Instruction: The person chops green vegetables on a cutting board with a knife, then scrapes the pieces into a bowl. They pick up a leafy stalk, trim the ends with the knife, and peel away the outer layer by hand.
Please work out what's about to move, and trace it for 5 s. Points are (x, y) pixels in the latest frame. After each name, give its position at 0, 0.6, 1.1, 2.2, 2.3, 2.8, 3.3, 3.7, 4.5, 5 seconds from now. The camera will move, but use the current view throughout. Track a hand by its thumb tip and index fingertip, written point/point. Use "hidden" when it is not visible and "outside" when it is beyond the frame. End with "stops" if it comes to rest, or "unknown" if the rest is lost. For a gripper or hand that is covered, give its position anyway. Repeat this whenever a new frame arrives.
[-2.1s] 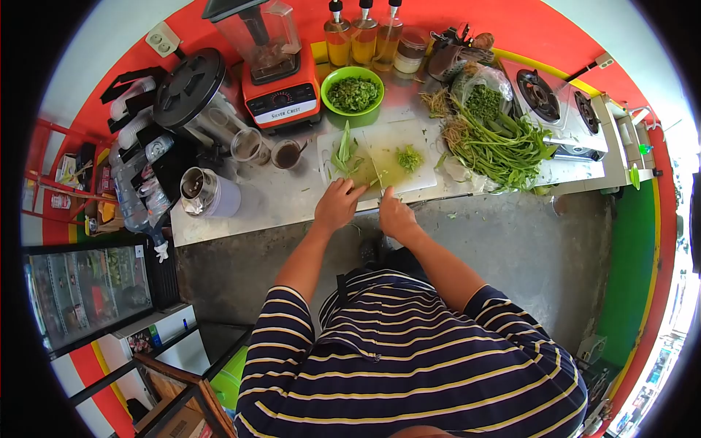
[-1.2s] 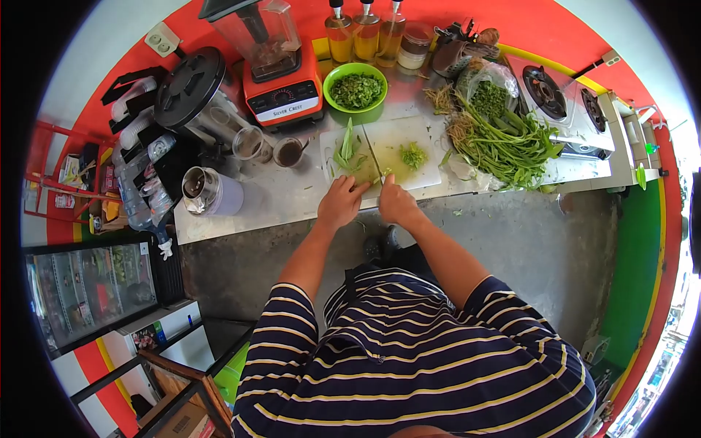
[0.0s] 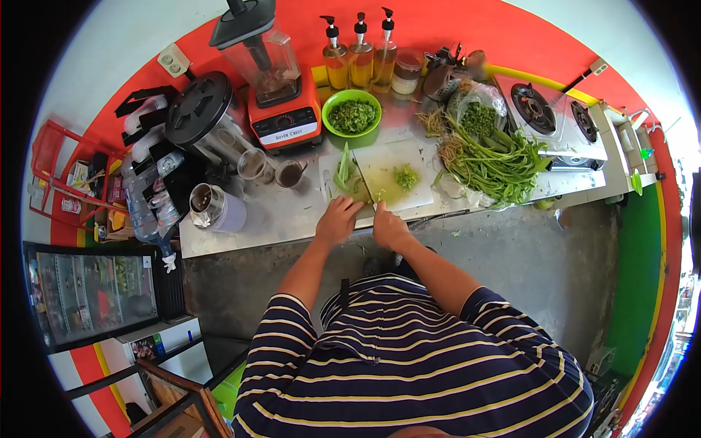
kitchen knife: (365, 182) (401, 170) (393, 179) (385, 182) (381, 180) (379, 179) (379, 184) (378, 184) (373, 183) (373, 181)
thin pale green stalk: (366, 203) (365, 201) (385, 197) (385, 195) (384, 194) (385, 197) (383, 197) stops
left hand: (354, 215)/(363, 202) (358, 206)/(360, 200) (380, 202)/(381, 200) (375, 199)/(377, 198) stops
right hand: (380, 223)/(384, 211) (419, 202)/(422, 193) (409, 206)/(411, 201) (406, 216)/(408, 207) (404, 217)/(404, 207) (404, 214)/(404, 204) (397, 220)/(399, 210) (398, 216)/(398, 208) (394, 213)/(394, 203) (393, 213)/(394, 202)

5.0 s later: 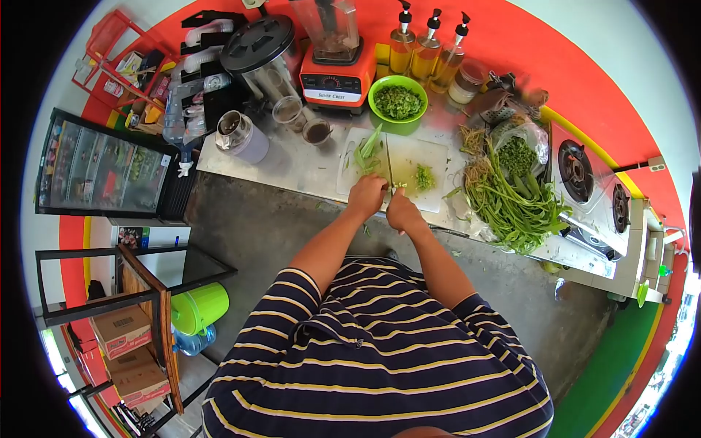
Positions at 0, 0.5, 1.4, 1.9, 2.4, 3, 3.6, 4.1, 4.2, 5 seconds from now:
kitchen knife: (390, 169) (389, 174) (386, 175) (399, 181) (416, 192) (412, 185) (417, 162) (403, 137) (406, 135) (400, 138)
leafy green stalk: (366, 161) (366, 161) (366, 161) (366, 161) (366, 161) (360, 161) (375, 158) (393, 171) stops
left hand: (383, 188)/(384, 187) (382, 187)/(383, 185) (381, 188)/(381, 188) (371, 189)/(373, 181) (364, 172)/(359, 166) (355, 163)/(352, 164) (378, 159)/(379, 152) (396, 173)/(393, 164) (387, 174)/(383, 165) (387, 171)/(388, 169)
right hand: (395, 206)/(401, 196) (392, 213)/(397, 204) (390, 213)/(396, 203) (409, 213)/(416, 207) (431, 222)/(433, 214) (429, 216)/(431, 208) (421, 198)/(424, 192) (395, 178)/(399, 177) (392, 177)/(398, 174) (390, 173)/(391, 175)

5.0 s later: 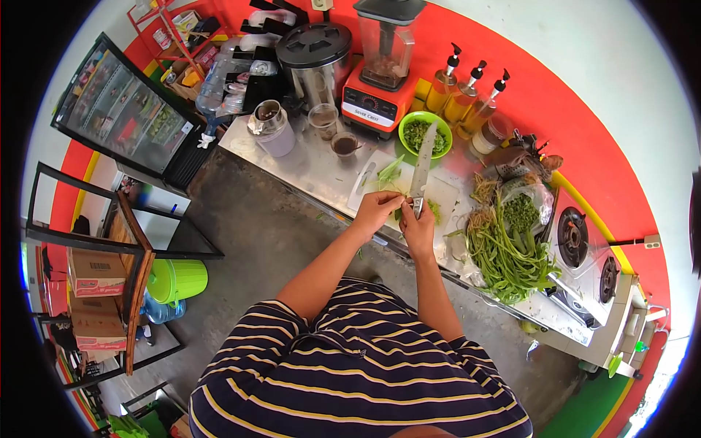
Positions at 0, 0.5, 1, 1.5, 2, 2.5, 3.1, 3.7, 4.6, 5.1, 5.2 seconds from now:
kitchen knife: (422, 170) (412, 209) (415, 218) (410, 210) (407, 212) (405, 204) (405, 208) (402, 208) (412, 211) stops
leafy green stalk: (403, 201) (386, 194) (398, 214) (400, 215) (399, 215) (397, 216) (399, 217) (399, 219) (404, 219) stops
left hand: (402, 197)/(403, 196) (393, 191)/(390, 190) (402, 214)/(401, 210) (402, 215)/(401, 211) (400, 215)/(400, 211) (396, 215)/(399, 213) (397, 216)/(398, 214) (397, 215)/(399, 214) (404, 215)/(405, 214) (396, 218)/(400, 217) (397, 218)/(400, 217)
right hand: (405, 200)/(405, 202) (416, 240)/(418, 247) (418, 245)/(424, 248) (410, 239)/(416, 237) (407, 246)/(415, 239) (406, 240)/(414, 233) (407, 250)/(415, 239) (403, 244)/(411, 235) (410, 238)/(418, 239) (409, 246)/(415, 243) (405, 246)/(411, 242)

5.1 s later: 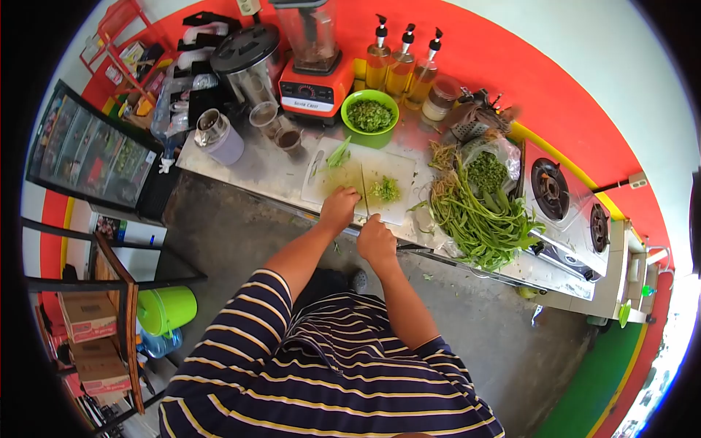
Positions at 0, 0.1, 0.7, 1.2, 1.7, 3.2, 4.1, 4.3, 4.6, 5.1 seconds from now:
kitchen knife: (365, 195) (363, 192) (362, 181) (360, 180) (359, 182) (357, 182) (359, 186) (359, 185) (357, 186) (353, 180)
right hand: (369, 227)/(376, 223) (366, 228)/(372, 223) (364, 214)/(372, 213) (365, 214)/(372, 209) (363, 219)/(371, 212) (357, 220)/(368, 213) (363, 226)/(371, 217) (361, 223)/(368, 215) (355, 223)/(363, 217) (356, 219)/(364, 212)

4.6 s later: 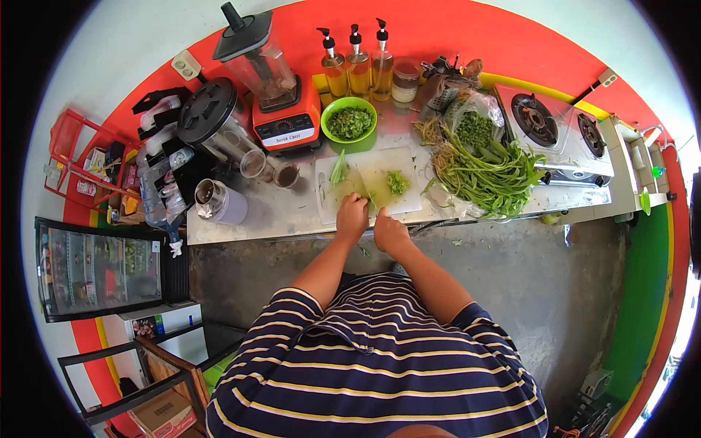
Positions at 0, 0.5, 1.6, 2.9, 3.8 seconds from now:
kitchen knife: (368, 192) (362, 188) (360, 194) (356, 187) (383, 181)

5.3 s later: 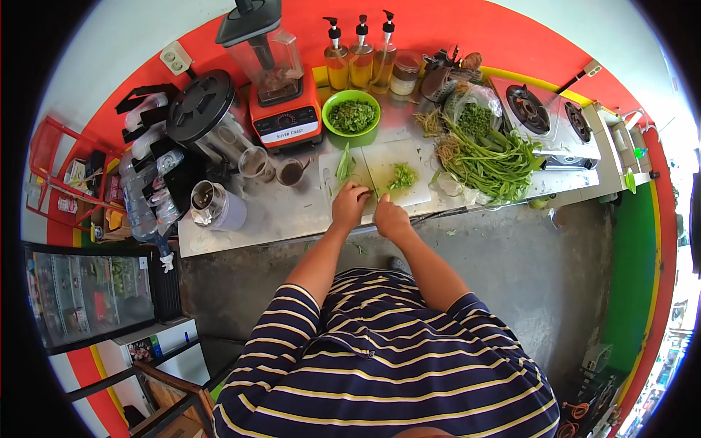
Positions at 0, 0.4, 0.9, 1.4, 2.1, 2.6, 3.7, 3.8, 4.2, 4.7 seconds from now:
kitchen knife: (371, 177) (372, 181) (370, 179) (370, 187) (367, 185) (364, 184) (388, 194) (398, 189) (394, 182) (384, 177)
long green leaf with stem: (344, 164) (344, 164) (345, 173) (320, 189) (320, 191) (318, 190) (352, 196) (361, 204) (369, 194) (371, 190)
right hand: (381, 213)/(388, 203) (382, 214)/(389, 204) (379, 218)/(387, 205) (377, 228)/(385, 213) (382, 222)/(388, 207) (377, 219)/(384, 206) (407, 226)/(412, 215) (413, 220)/(418, 209) (408, 210)/(414, 201) (403, 204)/(406, 198)

